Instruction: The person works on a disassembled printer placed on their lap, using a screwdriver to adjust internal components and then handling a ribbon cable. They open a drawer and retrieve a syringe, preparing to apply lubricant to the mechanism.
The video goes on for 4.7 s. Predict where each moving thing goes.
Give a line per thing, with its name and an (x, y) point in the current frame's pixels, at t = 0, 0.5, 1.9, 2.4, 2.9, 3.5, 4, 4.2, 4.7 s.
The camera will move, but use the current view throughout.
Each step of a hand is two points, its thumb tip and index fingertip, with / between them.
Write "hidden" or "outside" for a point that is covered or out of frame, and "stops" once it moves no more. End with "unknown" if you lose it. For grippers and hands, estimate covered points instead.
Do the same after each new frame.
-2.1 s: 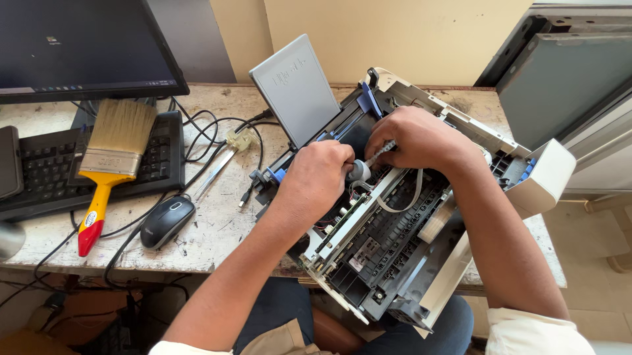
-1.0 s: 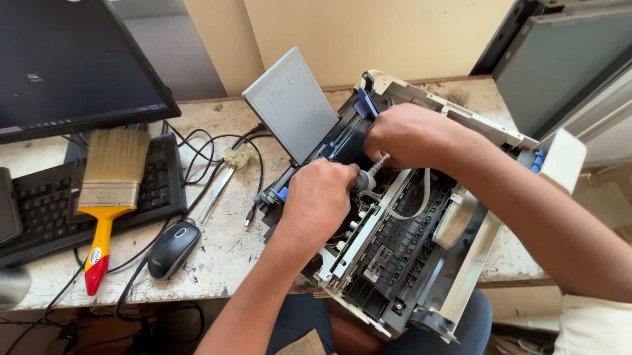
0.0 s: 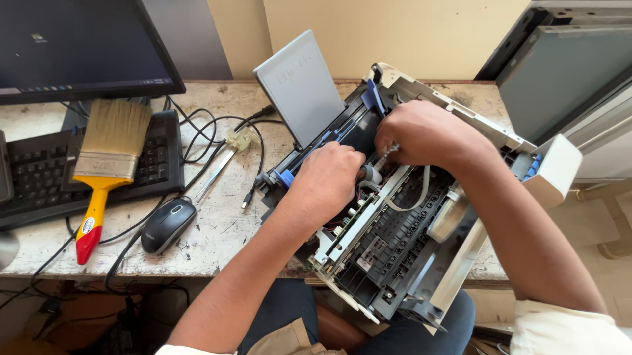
left hand: (351, 170)/(353, 173) (349, 166)/(361, 156) (355, 172)/(363, 165) (347, 170)/(360, 154) (345, 168)/(353, 152) (358, 167)/(352, 165) (359, 170)/(349, 162) (346, 171)/(349, 165) (359, 174)/(355, 167)
right hand: (397, 157)/(383, 152) (397, 158)/(382, 152) (392, 159)/(381, 150) (394, 164)/(380, 153) (390, 161)/(377, 153) (389, 160)/(378, 155) (388, 157)/(377, 154) (386, 157)/(374, 154) (388, 169)/(372, 154)

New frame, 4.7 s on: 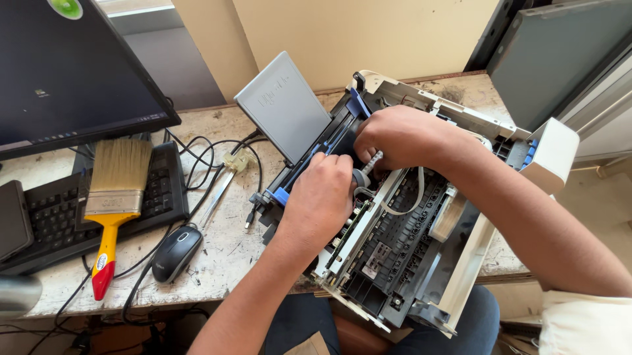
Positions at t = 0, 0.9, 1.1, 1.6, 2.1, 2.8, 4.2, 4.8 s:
left hand: (349, 182)/(345, 176) (350, 180)/(341, 183) (349, 182)/(342, 183) (353, 181)/(341, 183) (349, 180)/(342, 186) (354, 187)/(360, 184) (348, 189)/(355, 186) (355, 190)/(351, 190)
right hand: (379, 172)/(362, 159) (380, 168)/(372, 159) (380, 167)/(371, 158) (381, 165)/(369, 156) (381, 162)/(375, 161) (383, 161)/(369, 161) stops

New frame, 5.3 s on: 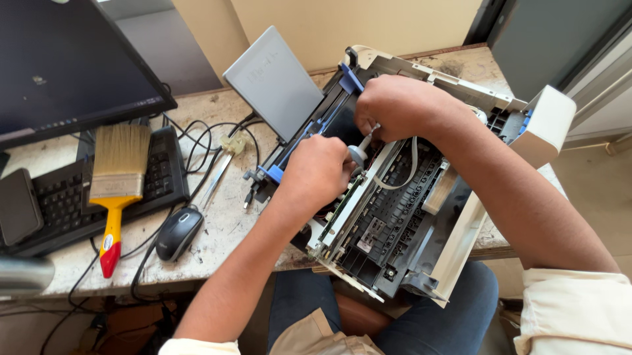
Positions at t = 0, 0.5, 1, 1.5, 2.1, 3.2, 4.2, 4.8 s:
left hand: (352, 166)/(343, 166) (349, 162)/(342, 159) (349, 161)/(341, 163) (334, 169)/(335, 173) (348, 165)/(338, 171) (335, 166)/(334, 172) (357, 161)/(348, 167) (351, 162)/(344, 167)

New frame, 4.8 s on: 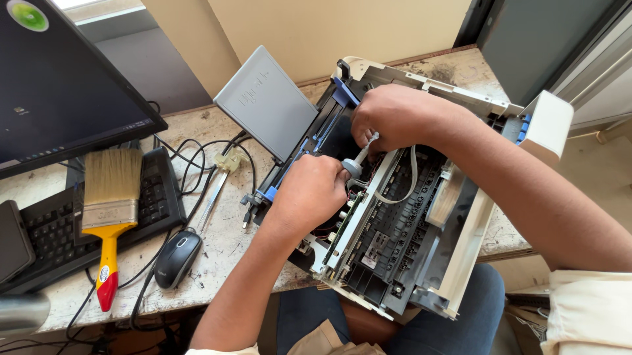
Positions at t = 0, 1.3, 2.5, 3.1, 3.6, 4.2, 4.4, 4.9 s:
left hand: (345, 174)/(338, 179) (347, 168)/(336, 179) (335, 170)/(341, 164) (329, 160)/(340, 162) (335, 166)/(342, 162) (346, 163)/(353, 167) (343, 172)/(348, 169) (350, 163)/(354, 163)

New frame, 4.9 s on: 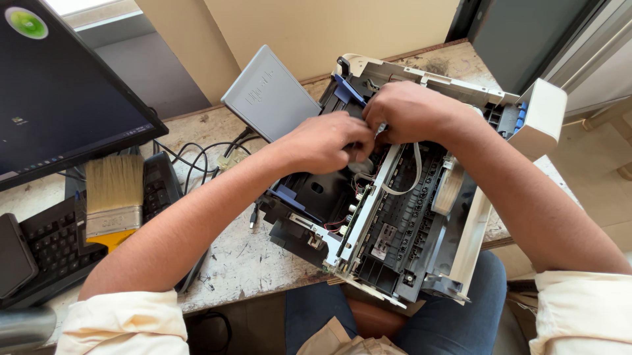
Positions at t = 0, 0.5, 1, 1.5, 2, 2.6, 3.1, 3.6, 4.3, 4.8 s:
white shaft with grey roller: (367, 154) (368, 154) (370, 154) (370, 149) (374, 143) (373, 149) stops
left hand: (356, 156)/(360, 156) (355, 160)/(356, 155) (343, 153)/(362, 149) (357, 160)/(367, 158) (357, 162)/(361, 162) (356, 167)/(359, 154) (360, 157)/(364, 154) (356, 169)/(363, 159) (334, 152)/(340, 147) (356, 163)/(369, 161)
right hand: (381, 146)/(369, 137) (382, 149)/(368, 135) (389, 146)/(368, 131) (388, 137)/(376, 134) (387, 138)/(374, 131) (389, 133)/(362, 124) (389, 134)/(376, 126) (388, 142)/(370, 130) (386, 135)/(378, 142) (389, 141)/(372, 138)

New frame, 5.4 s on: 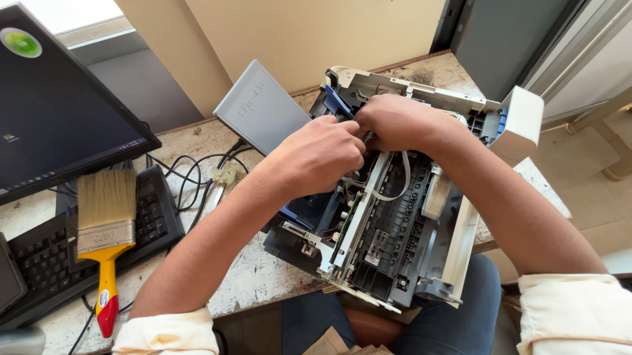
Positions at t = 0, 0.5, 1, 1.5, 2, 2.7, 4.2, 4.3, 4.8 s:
disassembled printer: (386, 189) (386, 189) (386, 189) (386, 189) (386, 189) (386, 189) (372, 185) (374, 184) (365, 201)
white shaft with grey roller: hidden hidden (359, 163) (360, 159) (356, 158) (360, 159) (347, 158) (346, 157) (342, 168)
left hand: (341, 168)/(339, 174) (342, 168)/(346, 170) (338, 168)/(349, 167) (328, 161)/(346, 163) (339, 162)/(354, 161) (333, 143)/(349, 138) (254, 231)/(253, 199) (252, 231)/(253, 197) (258, 241)/(250, 199)
right hand: (374, 146)/(362, 135) (376, 142)/(362, 135) (372, 148)/(361, 135) (378, 149)/(363, 137) (375, 144)/(365, 138) (395, 124)/(383, 119) (468, 90)/(468, 88) (472, 91)/(472, 88) (491, 87)/(493, 85)

